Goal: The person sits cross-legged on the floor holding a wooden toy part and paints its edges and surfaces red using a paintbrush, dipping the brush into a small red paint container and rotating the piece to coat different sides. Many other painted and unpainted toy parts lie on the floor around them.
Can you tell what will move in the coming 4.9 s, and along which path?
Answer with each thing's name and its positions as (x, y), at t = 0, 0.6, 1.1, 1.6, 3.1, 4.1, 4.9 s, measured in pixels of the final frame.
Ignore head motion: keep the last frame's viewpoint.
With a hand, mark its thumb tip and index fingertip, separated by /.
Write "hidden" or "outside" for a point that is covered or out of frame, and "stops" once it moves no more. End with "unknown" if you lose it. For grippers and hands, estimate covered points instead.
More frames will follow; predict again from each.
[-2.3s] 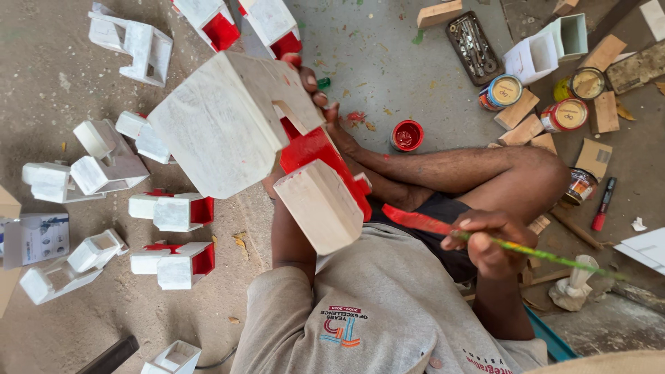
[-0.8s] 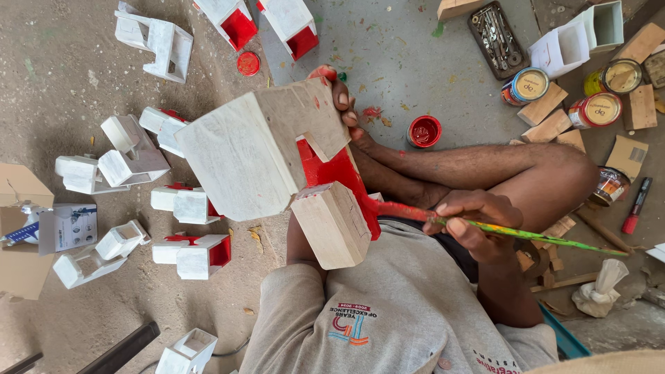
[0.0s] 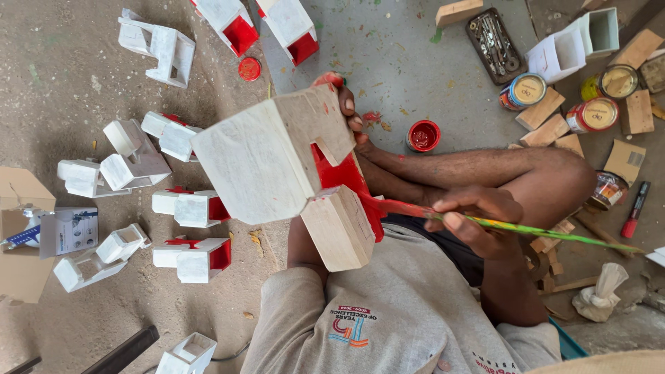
white and red wooden toy truck body: (301, 169) (305, 167) (320, 140) (361, 143) (386, 110) (351, 64) (357, 69)
green-handled paintbrush with red tip: (499, 225) (510, 221) (500, 209) (521, 161) (520, 84) (510, 142) (461, 138)
left hand: (276, 119)/(334, 83) (282, 116)/(338, 79) (301, 115)/(344, 81) (306, 119)/(382, 103) (439, 138)/(437, 118) (355, 122)/(350, 85) (354, 126)/(345, 92)
right hand: (452, 214)/(442, 205) (492, 217)/(480, 202) (501, 230)/(494, 201) (454, 180)/(495, 161) (455, 62)/(492, 46) (492, 120)/(489, 118) (438, 131)/(445, 134)

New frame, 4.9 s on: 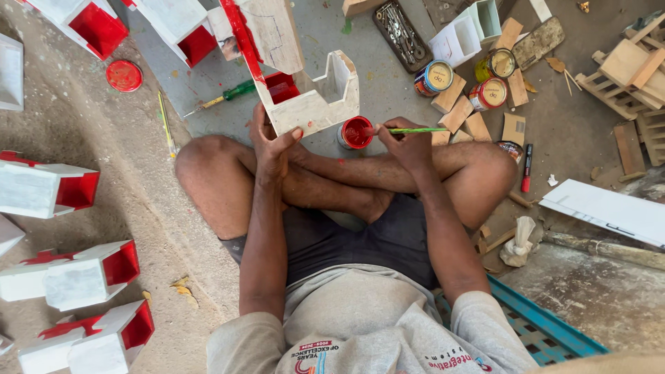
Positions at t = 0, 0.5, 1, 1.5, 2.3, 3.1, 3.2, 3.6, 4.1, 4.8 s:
white and red wooden toy truck body: (289, 69) (292, 68) (288, 67) (296, 66) (291, 67) (292, 66) (292, 68) (293, 67) (298, 65) (308, 66)
green-handled paintbrush with red tip: (400, 131) (382, 128) (394, 125) (395, 124) (430, 121) (439, 125) (434, 125) (437, 130) (459, 142) (452, 145)
left hand: (298, 134)/(277, 95) (301, 132)/(278, 92) (299, 131)/(275, 92) (304, 132)/(279, 92) (301, 130)/(280, 92) (301, 133)/(281, 94) (301, 132)/(280, 94) (302, 132)/(279, 93) (305, 131)/(287, 95) (310, 137)/(293, 89)
right hand: (378, 127)/(383, 128) (363, 128)/(371, 129) (367, 125)/(370, 129) (368, 127)/(371, 130) (409, 116)/(408, 120) (422, 118)/(421, 122) (412, 120)/(412, 124) (414, 124)/(414, 126) (449, 133)/(446, 132) (454, 141)/(450, 136)

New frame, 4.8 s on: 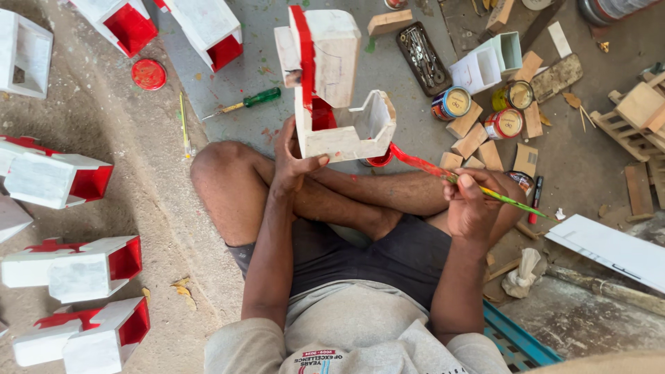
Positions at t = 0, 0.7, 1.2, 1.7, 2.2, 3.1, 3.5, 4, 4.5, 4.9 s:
white and red wooden toy truck body: (328, 91) (348, 96) (361, 93) (362, 88) (364, 87) (365, 85) (365, 88) stops
green-handled paintbrush with red tip: (465, 183) (438, 191) (437, 154) (436, 128) (439, 121) (437, 121) (436, 121) (443, 125) (448, 122) (449, 134)
left hand: (323, 161)/(311, 111) (335, 167)/(310, 110) (340, 166)/(318, 111) (339, 157)/(321, 105) stops
right hand: (468, 179)/(464, 173) (431, 185)/(428, 178) (426, 150)/(422, 145) (415, 127)/(415, 122) (416, 119)/(417, 113) (421, 120)/(420, 113) (412, 122)/(412, 116) (418, 127)/(417, 121) (423, 121)/(422, 115) (419, 131)/(419, 122)

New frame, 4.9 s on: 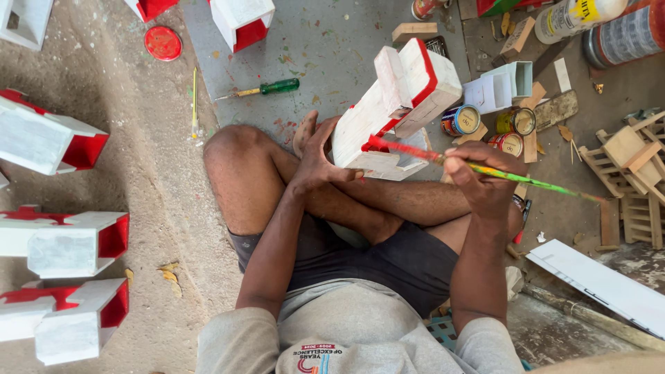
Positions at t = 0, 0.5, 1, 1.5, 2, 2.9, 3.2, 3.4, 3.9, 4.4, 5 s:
white and red wooden toy truck body: (395, 110) (390, 111) (390, 108) (389, 109) (386, 109) (408, 145) (446, 171) (462, 179) (490, 193) (518, 207) (526, 219)
green-handled paintbrush with red tip: (483, 169) (457, 204) (486, 196) (468, 195) (458, 207) (495, 299) (527, 342) (532, 349) (540, 355) (549, 351) (570, 367)
left hand: (358, 174)/(345, 118) (357, 175)/(342, 119) (358, 173)/(346, 116) (356, 174)/(343, 118) (354, 173)/(341, 119) (375, 197)/(334, 133) (394, 219)/(353, 147) (403, 226)/(360, 150) (422, 238)/(384, 154) (446, 248)/(411, 162) (458, 255)/(427, 175)
right hand: (453, 162)/(454, 153) (420, 183)/(426, 177) (458, 176)/(463, 169) (439, 181)/(440, 175) (423, 187)/(428, 182) (481, 288)/(483, 268) (503, 317)/(506, 296) (512, 327)/(519, 306) (531, 345)/(537, 325) (543, 339)/(545, 318) (561, 354)/(564, 326)

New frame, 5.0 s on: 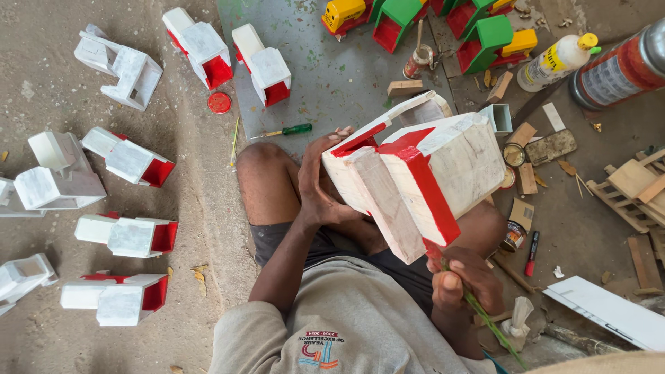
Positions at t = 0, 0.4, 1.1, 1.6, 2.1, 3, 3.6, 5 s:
white and red wooden toy truck body: (414, 171) (413, 177) (417, 179) (417, 184) (414, 186) (411, 191) stops
green-handled paintbrush with red tip: (462, 291) (460, 288) (462, 286) (460, 287) (467, 291) (500, 280) (509, 284) (504, 286)
right hand: (452, 277)/(460, 261) (445, 272)/(454, 261) (452, 279)/(460, 265) (446, 271)/(458, 263) (457, 278)/(466, 270) (471, 267)/(476, 253) (474, 265)/(482, 251) (470, 269)/(477, 255)

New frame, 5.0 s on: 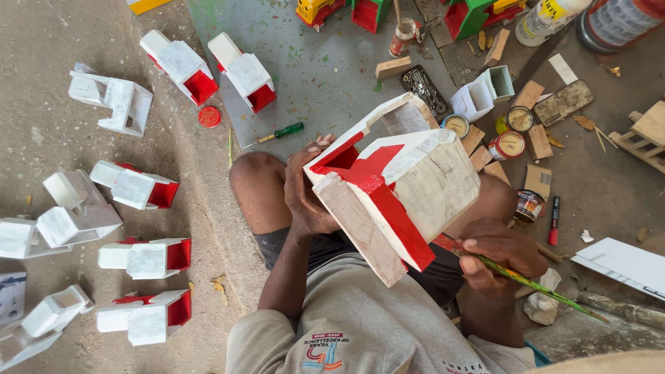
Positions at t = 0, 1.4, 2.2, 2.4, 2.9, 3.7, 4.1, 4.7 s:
white and red wooden toy truck body: (393, 185) (346, 127) (367, 155) (363, 158) (356, 163) (365, 191) stops
green-handled paintbrush with red tip: (504, 272) (499, 266) (533, 270) (525, 270) (508, 262) (469, 262) (458, 258) (454, 247)
left hand: (365, 209)/(315, 149) (341, 201)/(317, 146) (331, 223)/(330, 157) (320, 222)/(340, 164) (302, 186)/(308, 145) (324, 197)/(349, 158) (324, 193)/(350, 160) (325, 200)/(355, 176)
right hand: (467, 258)/(473, 241) (502, 279)/(513, 257) (550, 312)/(543, 283) (528, 300)/(534, 277) (521, 274)/(522, 251) (474, 264)/(468, 250) (462, 259)/(456, 243) (457, 246)/(450, 232)

